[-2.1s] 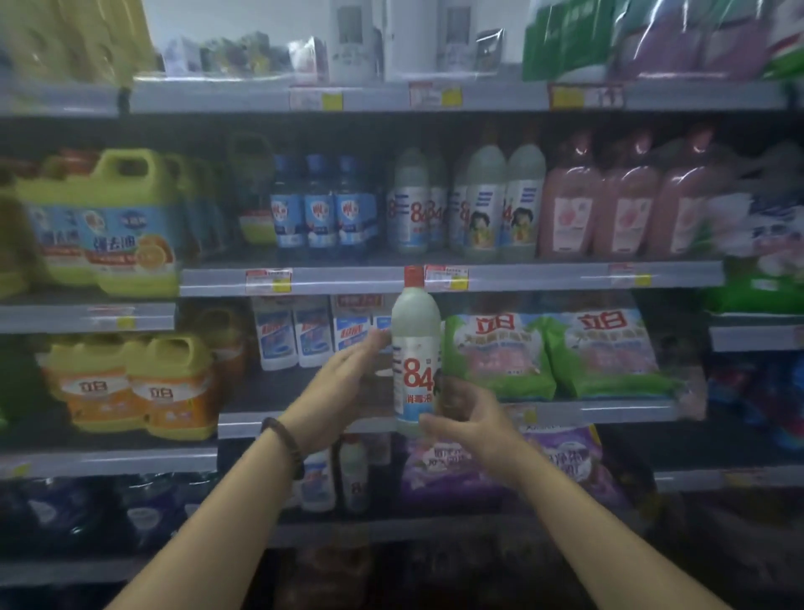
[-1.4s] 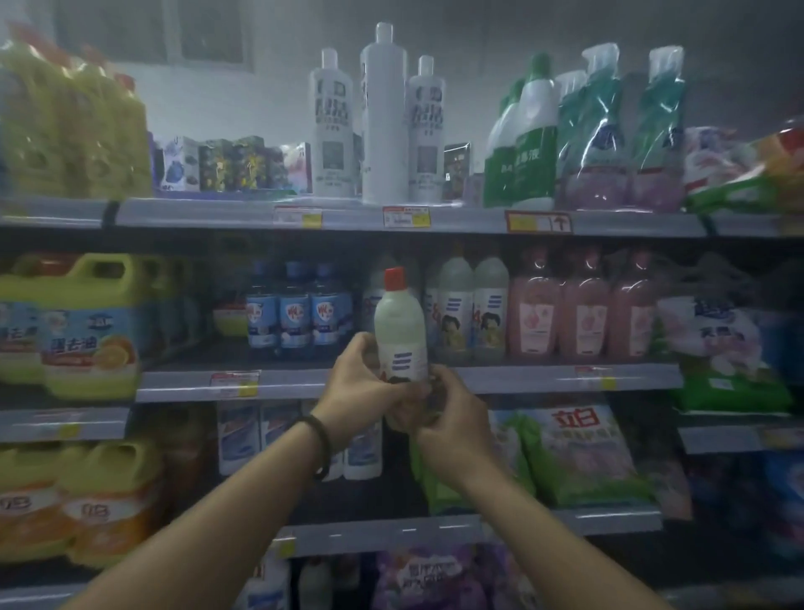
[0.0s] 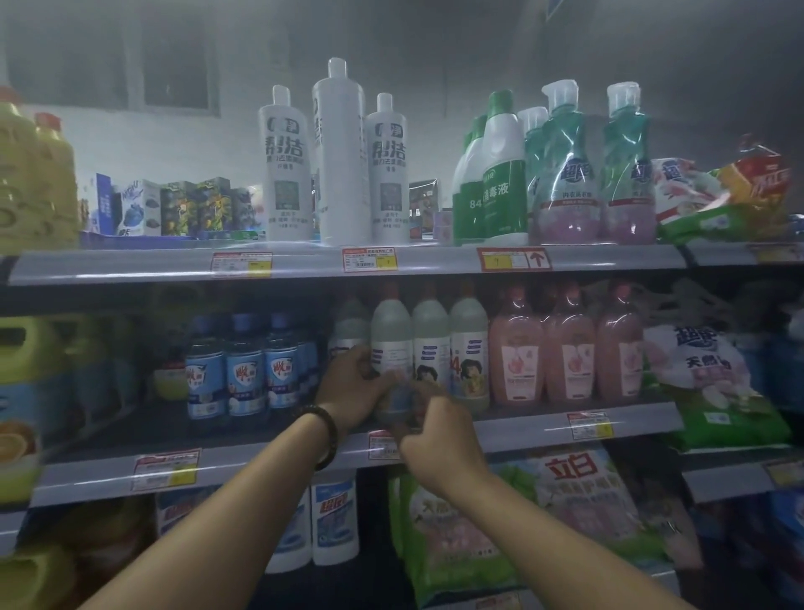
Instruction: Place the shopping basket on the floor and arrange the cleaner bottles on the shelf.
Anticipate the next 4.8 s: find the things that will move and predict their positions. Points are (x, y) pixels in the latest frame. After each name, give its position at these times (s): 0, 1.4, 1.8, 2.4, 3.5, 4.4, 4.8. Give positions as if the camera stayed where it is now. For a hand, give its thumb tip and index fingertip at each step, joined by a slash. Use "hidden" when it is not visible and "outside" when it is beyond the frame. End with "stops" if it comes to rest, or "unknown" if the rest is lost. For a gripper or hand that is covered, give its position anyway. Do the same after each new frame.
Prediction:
pale 84 disinfectant bottle with red cap: hidden hidden outside outside (297, 518) (325, 354) (338, 357)

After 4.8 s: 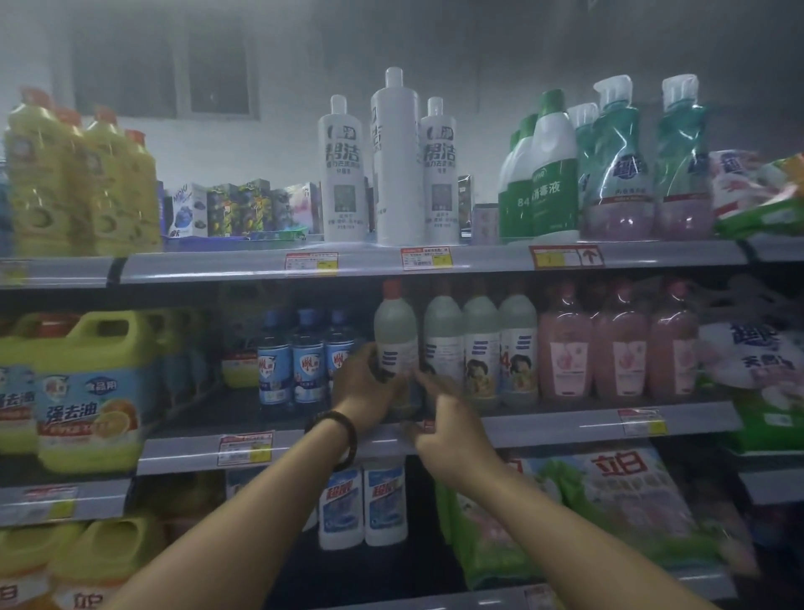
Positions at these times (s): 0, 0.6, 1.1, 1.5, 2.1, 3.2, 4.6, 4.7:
twin pack of white toilet cleaner bottles: outside outside outside outside outside outside (254, 544) (253, 531)
left hand: (409, 373)/(393, 355) (412, 372)/(401, 355) outside outside outside outside (244, 558)/(248, 533) (241, 546)/(245, 524)
right hand: (401, 418)/(413, 358) (400, 433)/(409, 379) outside outside outside outside (283, 541)/(287, 525) (280, 529)/(286, 515)

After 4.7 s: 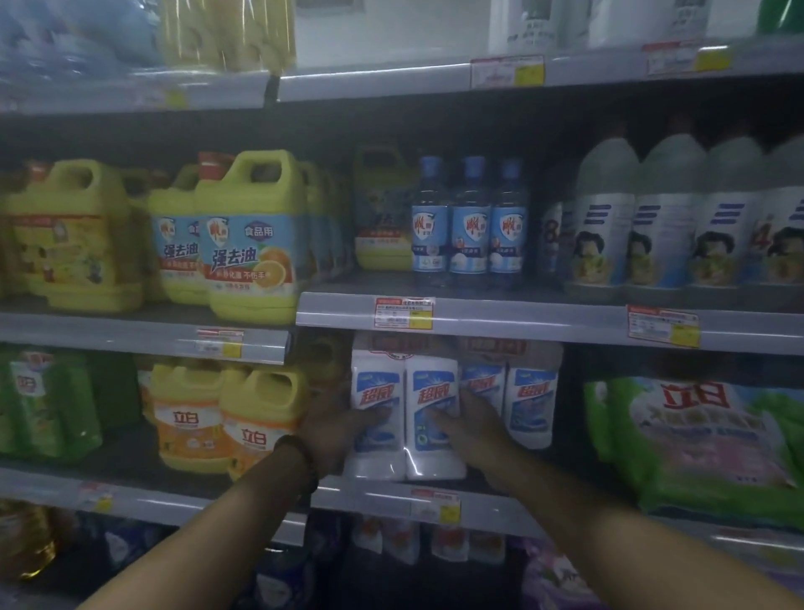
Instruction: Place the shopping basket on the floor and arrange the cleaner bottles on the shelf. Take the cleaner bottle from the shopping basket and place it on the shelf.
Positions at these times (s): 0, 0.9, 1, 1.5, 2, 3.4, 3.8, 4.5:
twin pack of white toilet cleaner bottles: (404, 402) (402, 384) (403, 381) (403, 379) (407, 386) stops
left hand: (387, 417)/(388, 398) (393, 420)/(372, 375) (392, 416)/(372, 377) (393, 417)/(367, 387) outside unknown
right hand: (425, 409)/(428, 398) (423, 421)/(443, 396) (427, 419)/(441, 400) (432, 438)/(435, 408) outside unknown

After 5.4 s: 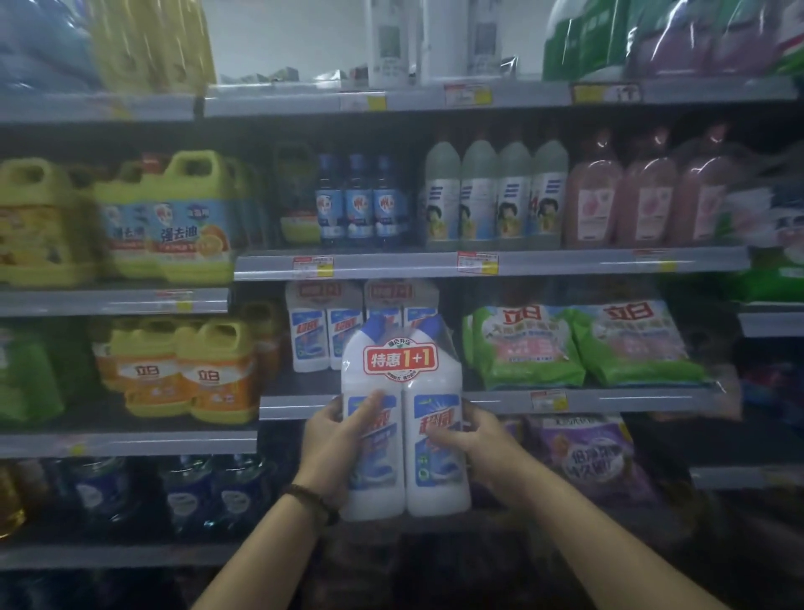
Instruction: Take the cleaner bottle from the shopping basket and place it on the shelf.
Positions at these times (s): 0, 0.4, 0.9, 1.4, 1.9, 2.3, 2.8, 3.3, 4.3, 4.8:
twin pack of white toilet cleaner bottles: (403, 421) (412, 391) (393, 380) (399, 355) (397, 328) stops
left hand: (385, 395)/(380, 400) (431, 460)/(401, 384) (407, 409)/(396, 394) (387, 367)/(390, 362) (385, 336)/(381, 324) (383, 354)/(372, 321) (377, 356)/(366, 338) (425, 485)/(422, 488) unknown
right hand: (422, 434)/(428, 416) (410, 415)/(437, 393) (415, 391)/(423, 384) (431, 376)/(430, 374) (424, 341)/(428, 333) (423, 347)/(424, 335) (423, 351)/(433, 342) (437, 492)/(439, 487) unknown

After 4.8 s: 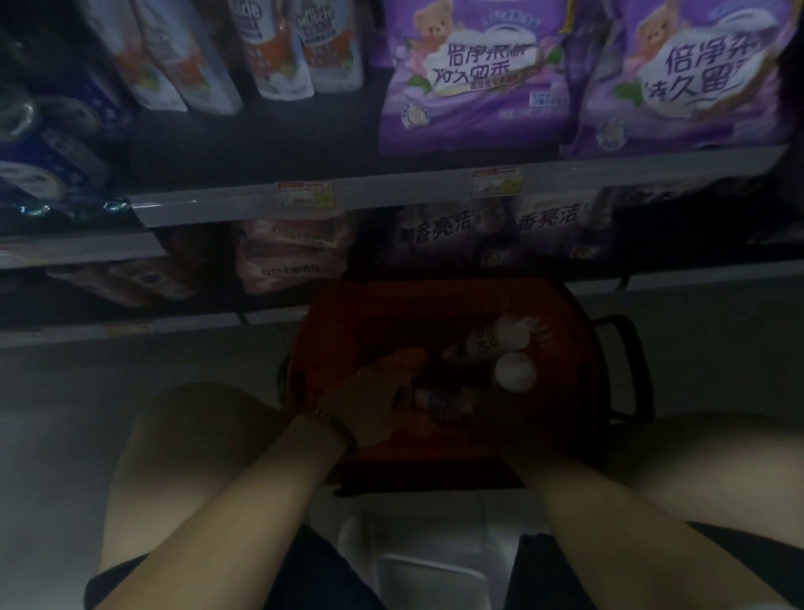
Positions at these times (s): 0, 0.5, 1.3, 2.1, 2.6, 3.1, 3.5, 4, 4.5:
twin pack of white toilet cleaner bottles: (438, 402) (460, 405) hidden hidden hidden hidden hidden hidden hidden
left hand: (416, 403)/(414, 377) (432, 416)/(414, 364) (315, 256)/(226, 134) unknown

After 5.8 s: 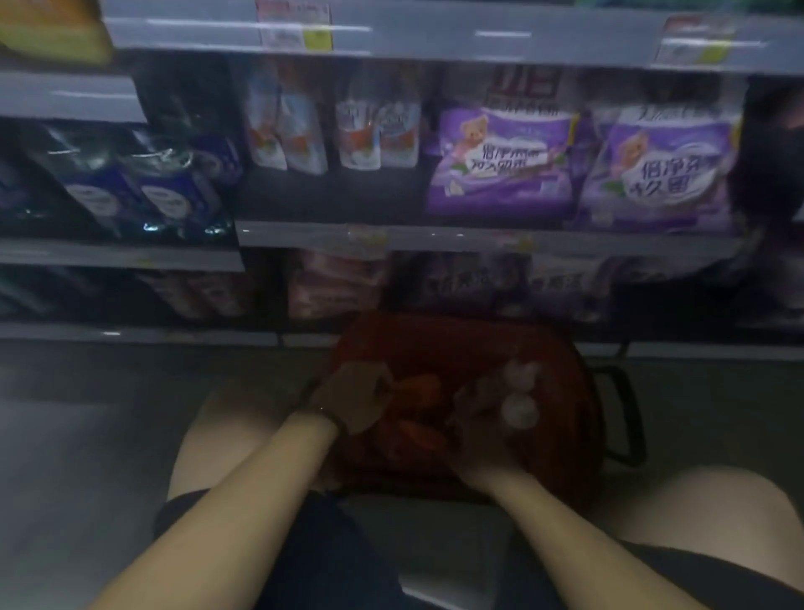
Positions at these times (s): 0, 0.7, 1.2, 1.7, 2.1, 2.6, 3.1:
orange spray cleaner and refill pouch pack: (410, 418) (408, 408) (431, 395) (427, 318) (399, 252) (411, 211) (364, 225)
left hand: (394, 390)/(391, 388) (392, 387)/(386, 393) (412, 409)/(400, 352) (422, 343)/(408, 315) (393, 241)/(377, 229) (401, 304)/(341, 252) (370, 274)/(362, 255)

